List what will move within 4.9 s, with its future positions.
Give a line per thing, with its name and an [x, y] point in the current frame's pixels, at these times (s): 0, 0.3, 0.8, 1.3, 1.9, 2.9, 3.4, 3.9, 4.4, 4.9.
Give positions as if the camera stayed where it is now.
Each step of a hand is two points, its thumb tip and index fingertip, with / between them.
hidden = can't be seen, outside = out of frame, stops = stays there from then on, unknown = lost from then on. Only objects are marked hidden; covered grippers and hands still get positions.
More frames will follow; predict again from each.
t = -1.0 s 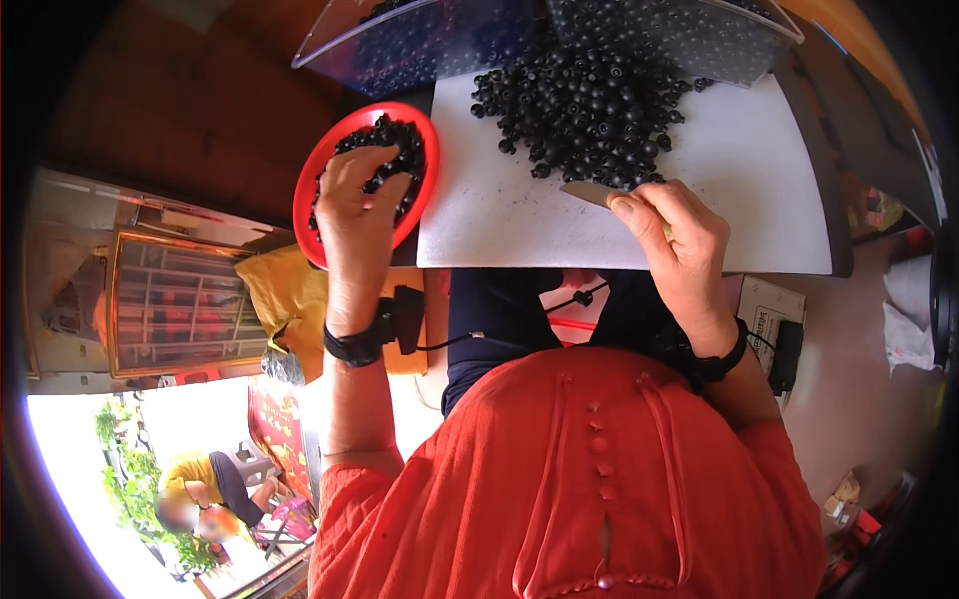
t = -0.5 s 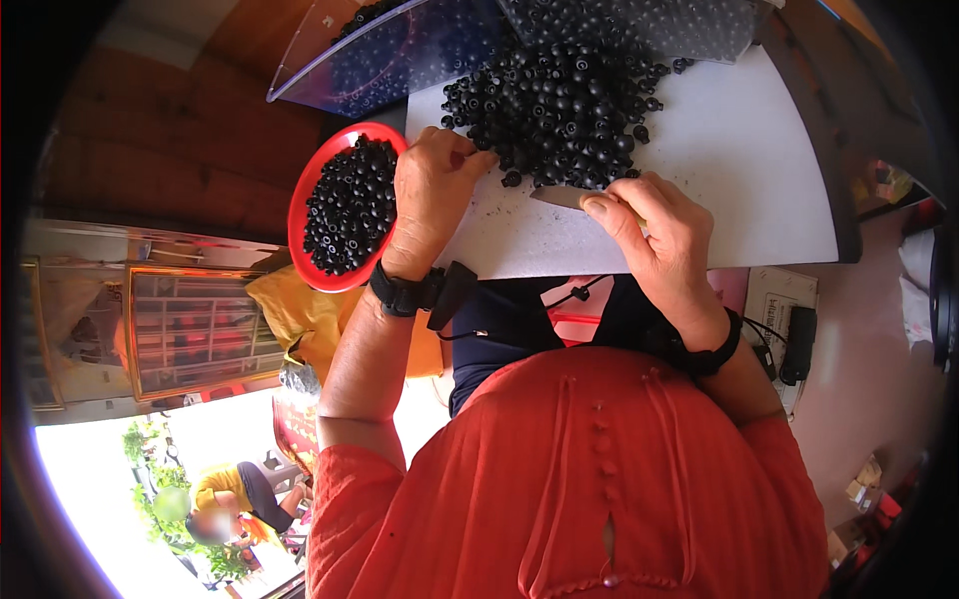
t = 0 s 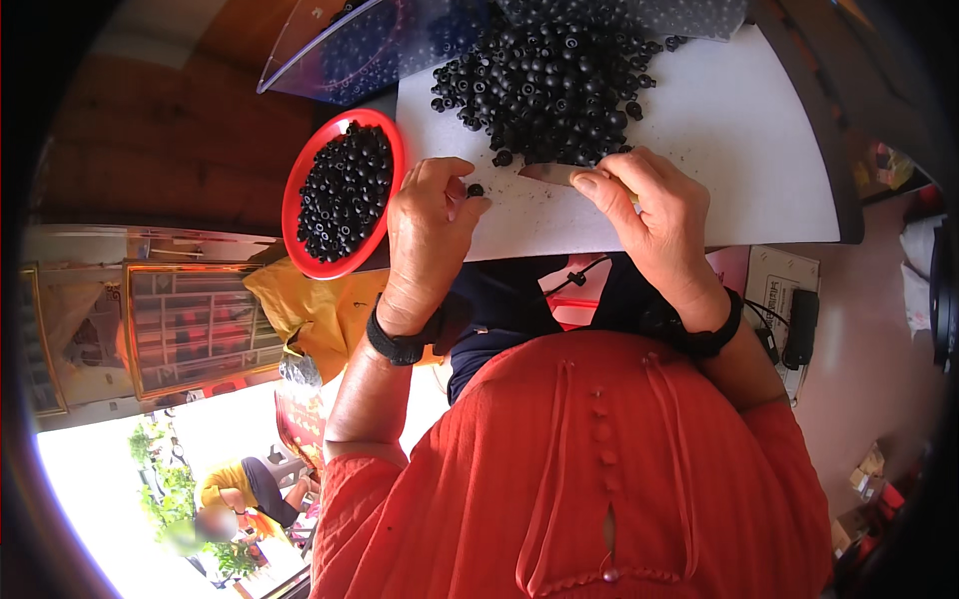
small knife: [566, 175] [569, 176] [568, 173] [552, 184] [552, 188] [554, 187] [569, 191] [593, 162] [584, 176] [566, 189]
black bead: [475, 190] [478, 190] [475, 177] [503, 195] [506, 194] [505, 191] [439, 192] hidden hidden hidden
black bead: [502, 157] [502, 157] [502, 157] [502, 157] [502, 157] [502, 157] [502, 157] [502, 157] [499, 166] [508, 190]
left hand: [481, 206]/[470, 175] [492, 200]/[470, 179] [478, 185]/[478, 167] [490, 197]/[508, 174] [491, 198]/[515, 167] [490, 195]/[513, 169] [432, 204]/[441, 178] [479, 181]/[474, 160] [498, 176]/[496, 163] [504, 196]/[515, 173]
right hand: [581, 177]/[605, 182] [582, 176]/[606, 180] [586, 174]/[607, 176] [565, 189]/[587, 196] [564, 192]/[588, 195] [567, 191]/[589, 194] [584, 196]/[599, 195] [606, 169]/[620, 173] [598, 178]/[616, 182] [581, 190]/[602, 192]

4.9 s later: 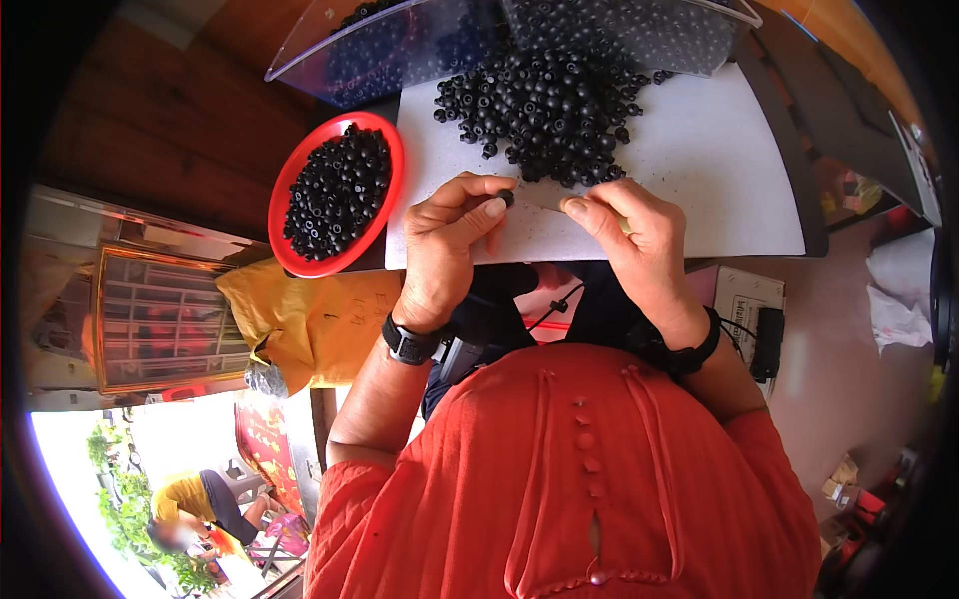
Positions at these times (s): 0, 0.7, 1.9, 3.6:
small knife: [557, 201] [556, 197] [557, 201] [575, 179]
right hand: [573, 201]/[590, 206] [570, 200]/[587, 203] [569, 205]/[586, 207] [593, 185]/[597, 189]

